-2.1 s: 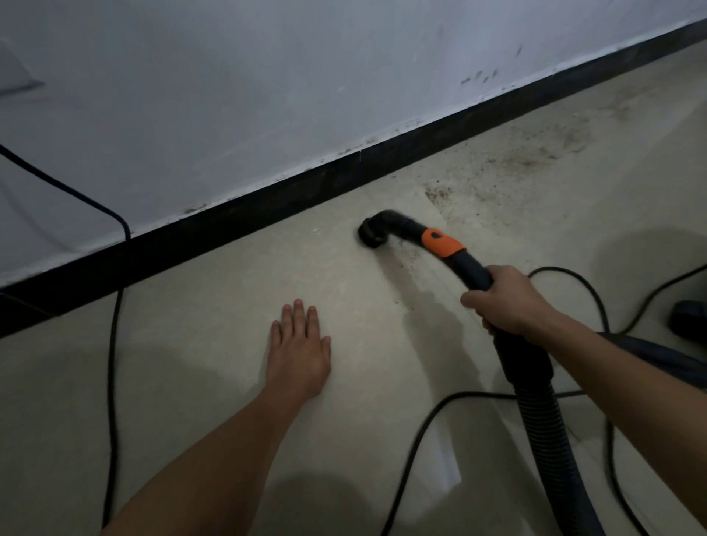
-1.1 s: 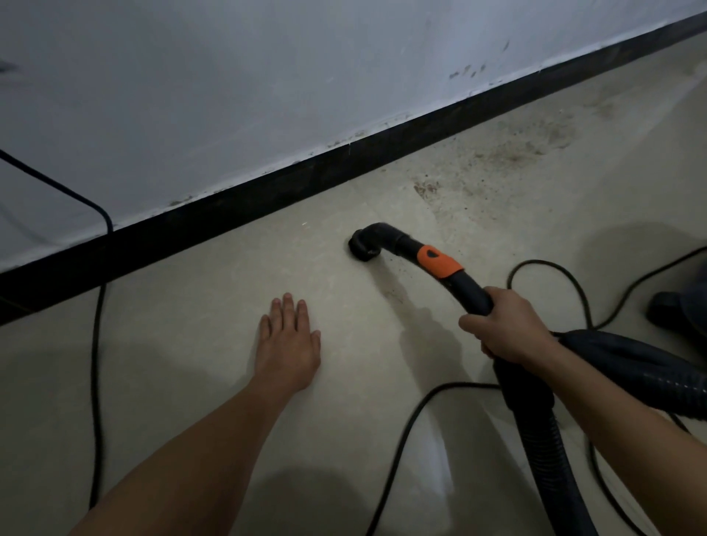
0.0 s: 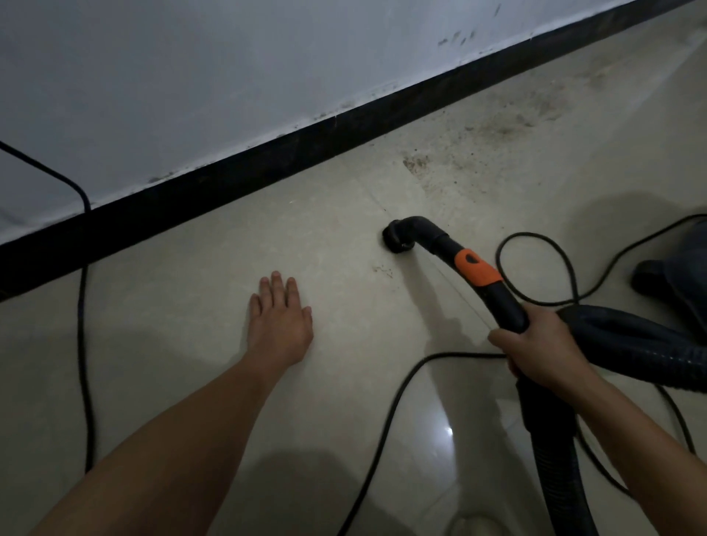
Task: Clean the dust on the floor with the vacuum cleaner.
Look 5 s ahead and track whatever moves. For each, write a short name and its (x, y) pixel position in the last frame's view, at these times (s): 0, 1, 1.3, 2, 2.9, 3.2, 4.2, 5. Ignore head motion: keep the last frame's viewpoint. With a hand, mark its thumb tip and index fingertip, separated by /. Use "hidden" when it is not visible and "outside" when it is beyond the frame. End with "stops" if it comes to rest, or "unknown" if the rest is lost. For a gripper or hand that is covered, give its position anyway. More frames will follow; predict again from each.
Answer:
black and orange vacuum wand with hose: (494, 294) (490, 347) (571, 399) (520, 308) (505, 171) (484, 134) (479, 157) (523, 163)
left hand: (305, 304)/(287, 275) (304, 318)/(290, 290) (338, 315)/(324, 287) (336, 314)/(320, 284) (338, 283)/(322, 255) stops
right hand: (494, 336)/(501, 329) (480, 388)/(492, 381) (552, 438)/(563, 442) (500, 336)/(508, 339) (489, 200)/(499, 201) (470, 162)/(482, 163) (472, 189)/(482, 188) (514, 196)/(524, 196)

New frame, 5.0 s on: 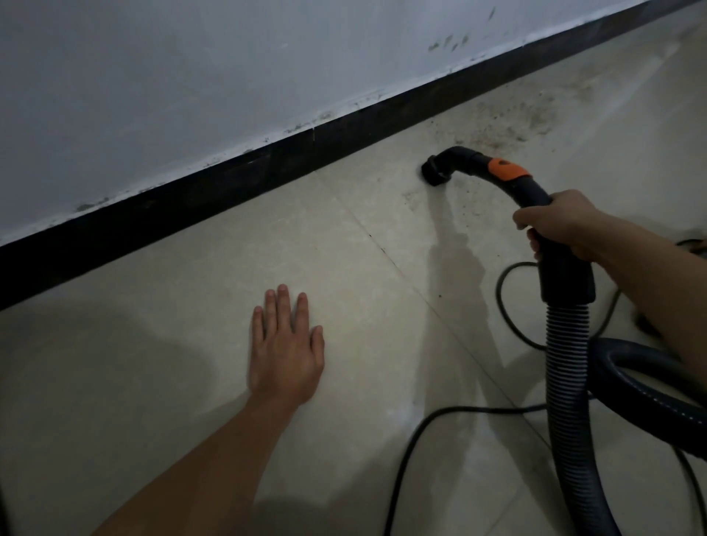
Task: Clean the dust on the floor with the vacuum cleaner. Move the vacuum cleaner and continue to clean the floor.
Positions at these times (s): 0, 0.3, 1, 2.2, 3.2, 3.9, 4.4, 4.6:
black and orange vacuum wand with hose: (527, 191) (516, 206) (461, 213) (578, 464) (477, 305) hidden hidden hidden
left hand: (315, 327)/(296, 297) (313, 329)/(295, 299) (301, 345)/(285, 313) (326, 369)/(321, 333) (360, 247)/(386, 304) unknown
right hand: (516, 228)/(526, 228) (512, 243)/(521, 243) (445, 247)/(455, 247) (563, 516)/(575, 512) (480, 354)/(487, 339) unknown

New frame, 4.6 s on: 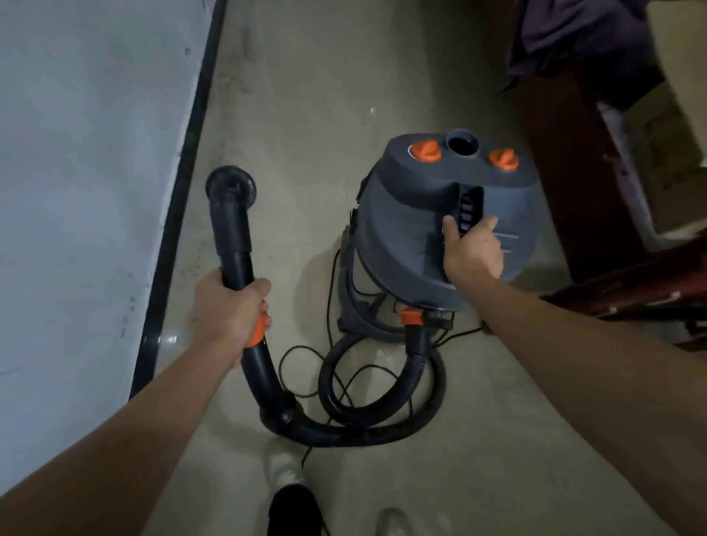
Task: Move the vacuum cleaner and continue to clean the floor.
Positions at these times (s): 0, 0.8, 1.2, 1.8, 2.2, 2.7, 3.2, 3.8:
black and orange vacuum wand with hose: (255, 356) (288, 255) (349, 262) (377, 264) (385, 227) (360, 191) (364, 170) (392, 64)
gray canister vacuum cleaner: (442, 230) (445, 164) (458, 144) (466, 121) (468, 119) (450, 112) (418, 101) (435, 28)
left hand: (264, 286)/(258, 282) (301, 206)/(298, 203) (349, 213)/(344, 208) (365, 219)/(359, 216) (381, 183)/(374, 182) (361, 154)/(356, 150) (358, 133)/(353, 133) (389, 36)/(385, 34)
right hand: (452, 218)/(481, 227) (462, 146)/(484, 151) (468, 111)/(484, 114) (483, 72)/(495, 78) (476, 91)/(480, 94) (476, 97)/(478, 85) (428, 67)/(436, 67) outside

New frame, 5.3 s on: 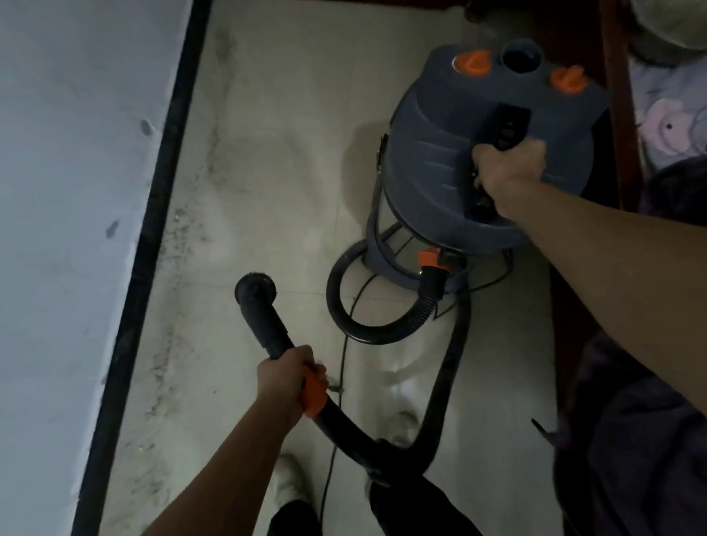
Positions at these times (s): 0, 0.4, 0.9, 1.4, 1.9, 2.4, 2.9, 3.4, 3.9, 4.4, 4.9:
black and orange vacuum wand with hose: (328, 418) (321, 434) (285, 458) outside outside outside outside outside outside outside outside
gray canister vacuum cleaner: (486, 160) (477, 174) (464, 222) stops
left hand: (312, 365)/(306, 361) (298, 389)/(285, 387) (257, 409)/(240, 413) (152, 519)/(149, 518) outside outside outside outside outside outside outside
right hand: (482, 148)/(489, 153) (481, 192)/(501, 180) (461, 303)/(488, 258) outside outside outside outside outside outside outside outside

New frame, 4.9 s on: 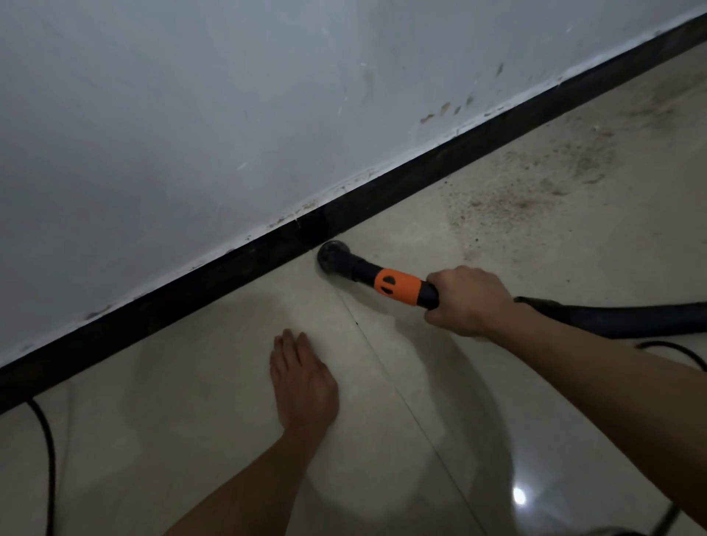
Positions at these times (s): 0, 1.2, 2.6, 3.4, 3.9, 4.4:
black and orange vacuum wand with hose: (428, 295) (636, 337) (546, 219) (582, 295) outside outside
left hand: (310, 365)/(299, 344) (424, 322)/(414, 300) (422, 323)/(413, 300) (422, 325)/(413, 301) (429, 328)/(415, 304) (464, 295)/(454, 272)
right hand: (428, 309)/(431, 297) (621, 357)/(636, 350) (536, 241)/(546, 235) (572, 318)/(585, 310) outside outside

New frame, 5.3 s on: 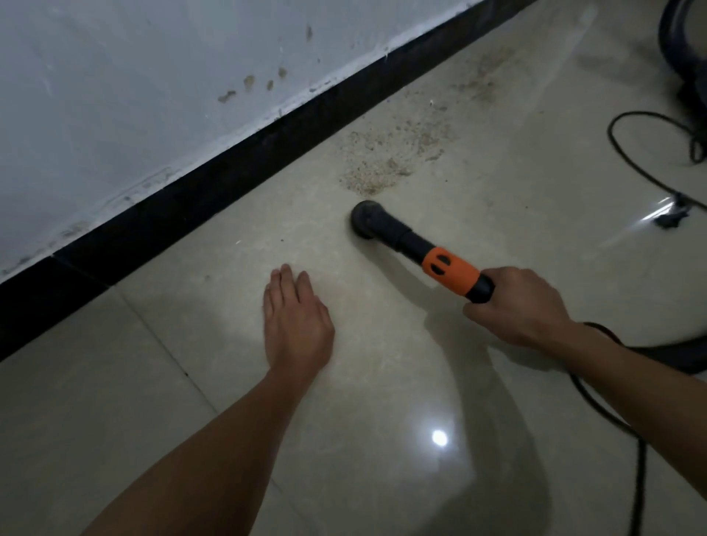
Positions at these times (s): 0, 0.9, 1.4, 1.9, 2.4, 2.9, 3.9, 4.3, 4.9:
black and orange vacuum wand with hose: (481, 288) (459, 237) (435, 182) (423, 183) (474, 283) (398, 211) (613, 322) (664, 299) (616, 263)
left hand: (311, 299)/(298, 274) (300, 265)/(281, 246) (300, 260)/(281, 249) (300, 258)/(281, 246) (291, 275)/(276, 244) (273, 287)/(238, 261) (389, 237)/(357, 217) (390, 231)/(365, 213) (395, 229)/(365, 215)
right hand: (470, 308)/(484, 303) (455, 256)/(465, 251) (428, 198)/(435, 192) (418, 202)/(425, 195) (467, 303)/(479, 295) (391, 233)/(398, 220) (591, 332)/(621, 337) (641, 308)/(667, 312) (599, 276)/(618, 271)

